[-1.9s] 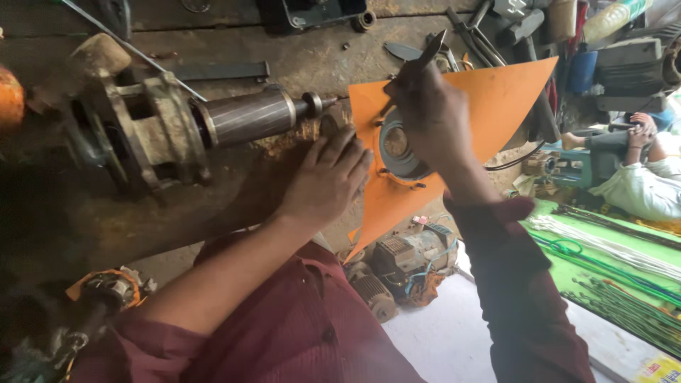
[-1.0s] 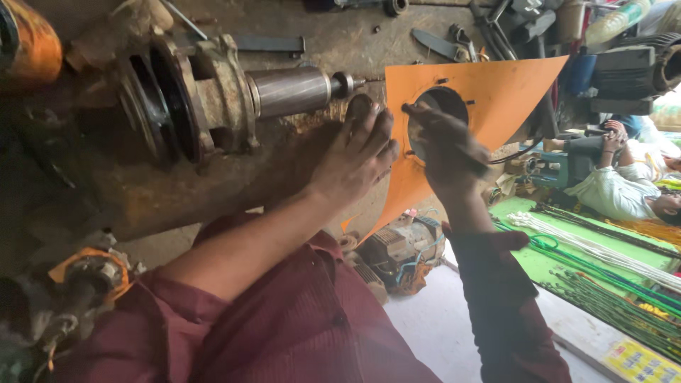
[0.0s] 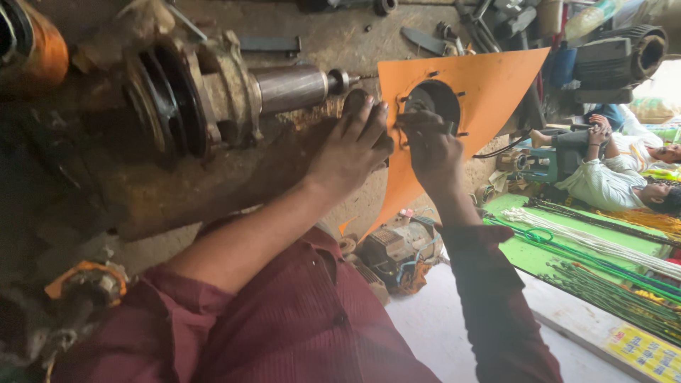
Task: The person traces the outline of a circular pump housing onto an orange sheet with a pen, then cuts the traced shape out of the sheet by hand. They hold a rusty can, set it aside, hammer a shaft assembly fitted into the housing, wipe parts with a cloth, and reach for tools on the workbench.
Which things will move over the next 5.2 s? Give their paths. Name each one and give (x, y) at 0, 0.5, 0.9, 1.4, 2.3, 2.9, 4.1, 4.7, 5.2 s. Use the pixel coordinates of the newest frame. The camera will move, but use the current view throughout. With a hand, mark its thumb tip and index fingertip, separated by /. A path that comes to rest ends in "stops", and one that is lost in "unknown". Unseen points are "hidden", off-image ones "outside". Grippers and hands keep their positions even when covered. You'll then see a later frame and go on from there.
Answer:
dark metal chisel: (426, 127) (437, 142) (520, 203) (492, 206) (457, 244) (501, 264) (523, 92) (534, 69) (520, 66)
left hand: (380, 159)/(385, 139) (388, 156)/(400, 140) (384, 167)/(404, 147) (383, 172)/(403, 152) (390, 196)/(409, 176) (388, 212)/(394, 198) (449, 138)/(454, 82) (439, 136)/(451, 77) (441, 137)/(453, 77)
right hand: (416, 125)/(415, 122) (428, 147)/(430, 146) (502, 193)/(507, 184) (472, 194)/(487, 195) (449, 239)/(455, 236) (489, 260)/(490, 253) (510, 101)/(514, 94) (518, 77)/(519, 71) (510, 76)/(507, 67)

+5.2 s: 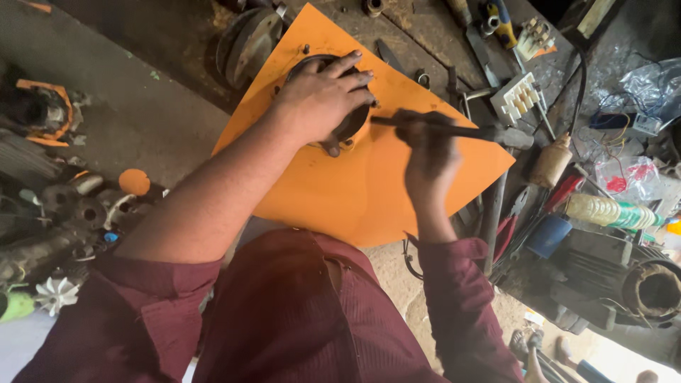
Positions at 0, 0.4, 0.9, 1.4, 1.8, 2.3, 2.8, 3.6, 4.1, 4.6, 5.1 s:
dark metal chisel: (436, 128) (443, 151) (425, 167) (424, 158) (447, 179) (464, 138) (450, 154) (412, 157) (459, 133) (445, 110) (498, 109)
left hand: (329, 152)/(370, 97) (330, 153)/(370, 97) (331, 154)/(371, 98) (330, 155)/(370, 97) (332, 154)/(372, 99) (345, 138)/(369, 95) (342, 139)/(369, 100) (342, 144)/(369, 98) (333, 146)/(362, 103) (324, 144)/(354, 114) (338, 150)/(361, 117)
right hand: (421, 128)/(425, 122) (426, 140)/(430, 133) (416, 153)/(422, 148) (421, 152)/(428, 146) (410, 162)/(412, 156) (449, 137)/(452, 128) (428, 137)/(433, 130) (413, 154)/(411, 142) (452, 128)/(442, 119) (428, 107)/(432, 103) (483, 107)/(471, 103)

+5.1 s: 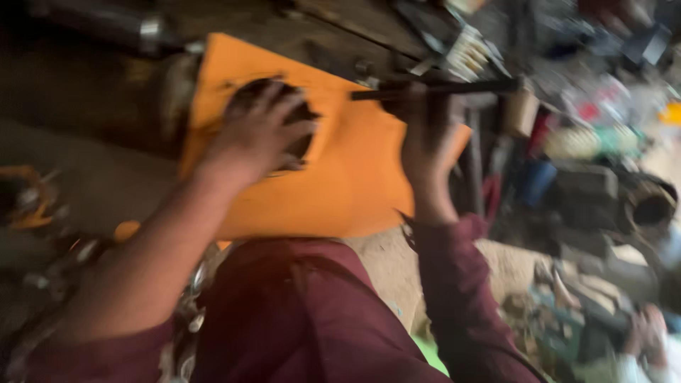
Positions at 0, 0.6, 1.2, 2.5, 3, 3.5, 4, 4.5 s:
dark metal chisel: (436, 90) (386, 62) (410, 38) (384, 53) (377, 73) (380, 85) (383, 81) (428, 25)
left hand: (296, 169)/(308, 129) (290, 148)/(311, 123) (298, 163)/(311, 124) (286, 146)/(310, 124) (290, 151)/(310, 127) (283, 147)/(309, 128) (291, 160)/(309, 127) (289, 156)/(308, 128)
right hand: (421, 93)/(409, 90) (371, 65)/(368, 66) (373, 47)/(372, 49) (358, 52)/(364, 51) (366, 72)/(370, 70) (370, 84)/(370, 83) (375, 85)/(377, 86) (392, 39)/(393, 37)

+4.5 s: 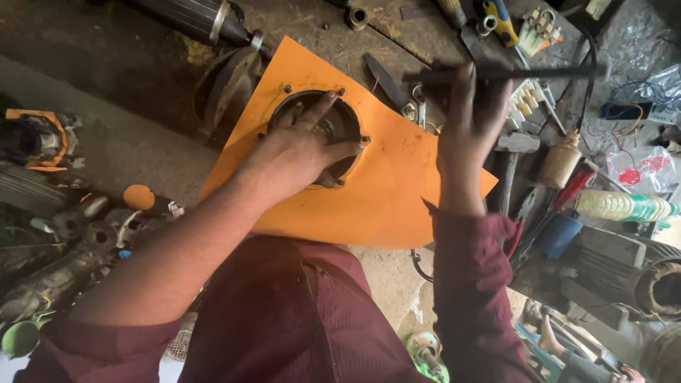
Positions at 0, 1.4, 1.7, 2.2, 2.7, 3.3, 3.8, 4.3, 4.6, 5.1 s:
orange sheet: (364, 181) (364, 181) (364, 181) (364, 181) (364, 181) (364, 181) (364, 181) (320, 200) stops
dark metal chisel: (505, 73) (427, 82) (452, 65) outside outside outside (298, 8) (285, 39) (287, 50) (285, 44)
left hand: (329, 170)/(354, 146) (332, 173)/(354, 149) (334, 172)/(359, 145) (332, 161)/(360, 152) (341, 171)/(367, 153) (338, 163)/(369, 149) (307, 157)/(296, 125) (262, 161)/(250, 136) (252, 152)/(242, 137) (255, 123)/(246, 125)
right hand: (464, 79)/(465, 76) (402, 94)/(412, 79) (429, 72)/(429, 69) (383, 11)/(391, 5) (355, 10)/(361, 4) (368, 12)/(378, 3) (282, 48)/(286, 30) (265, 72)/(272, 62) (271, 91)/(283, 77) (281, 74)/(263, 65)

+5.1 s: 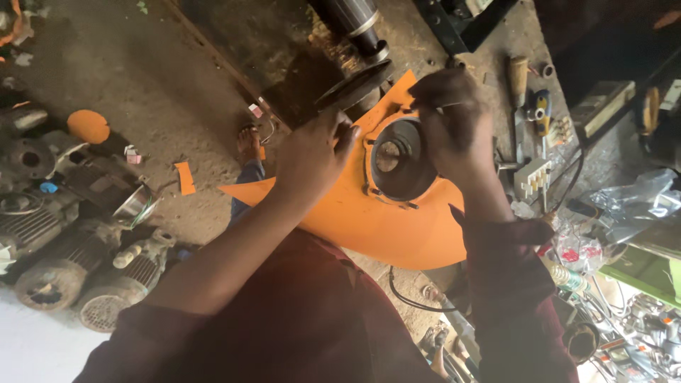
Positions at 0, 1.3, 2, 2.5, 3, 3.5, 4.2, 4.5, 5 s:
orange sheet: (367, 213) (374, 213) (408, 217) (396, 211) (396, 207) (401, 242) (306, 213) (338, 262) (338, 262)
dark metal chisel: (447, 90) (366, 110) (503, 117) (463, 133) (463, 129) (430, 247) (318, 283) (312, 343) (372, 281)
left hand: (356, 132)/(342, 128) (348, 121)/(331, 123) (326, 175)/(316, 148) (333, 137)/(324, 128) (409, 81)/(405, 54) (456, 192)/(481, 159) (295, 215)/(302, 211) (269, 201)/(281, 194) (315, 212)/(328, 202)
right hand: (425, 109)/(417, 97) (386, 127)/(376, 106) (488, 142)/(491, 129) (437, 154)/(464, 147) (441, 141)/(465, 146) (424, 259)/(431, 267) (319, 288)/(321, 285) (306, 348)/(316, 344) (367, 296)/(376, 293)

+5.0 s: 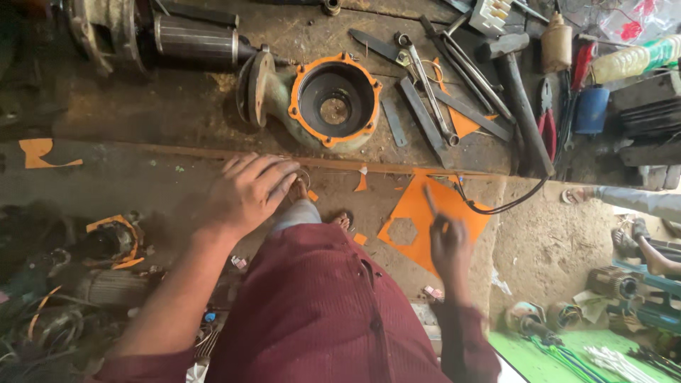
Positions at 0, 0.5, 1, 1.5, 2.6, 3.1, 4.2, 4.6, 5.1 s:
dark metal chisel: (434, 210) (446, 103) (451, 118) stops
rusty orange can: hidden outside outside outside (289, 154) (309, 136) (248, 108) (238, 99) (208, 114)
left hand: (291, 180)/(293, 167) (202, 205)/(199, 195) (34, 30)/outside outside (250, 123)/(303, 113) (235, 148)/(283, 124) (126, 70)/(229, 67) (144, 75)/(218, 76) (150, 107)/(193, 89)
right hand: (434, 224)/(440, 215) (448, 110)/(454, 100) (420, 191)/(428, 182) (366, 241)/(378, 230) (299, 203)/(299, 120) (298, 198)/(347, 99) (251, 166)/(260, 92) (199, 171)/(189, 147) (184, 150)/(180, 134)

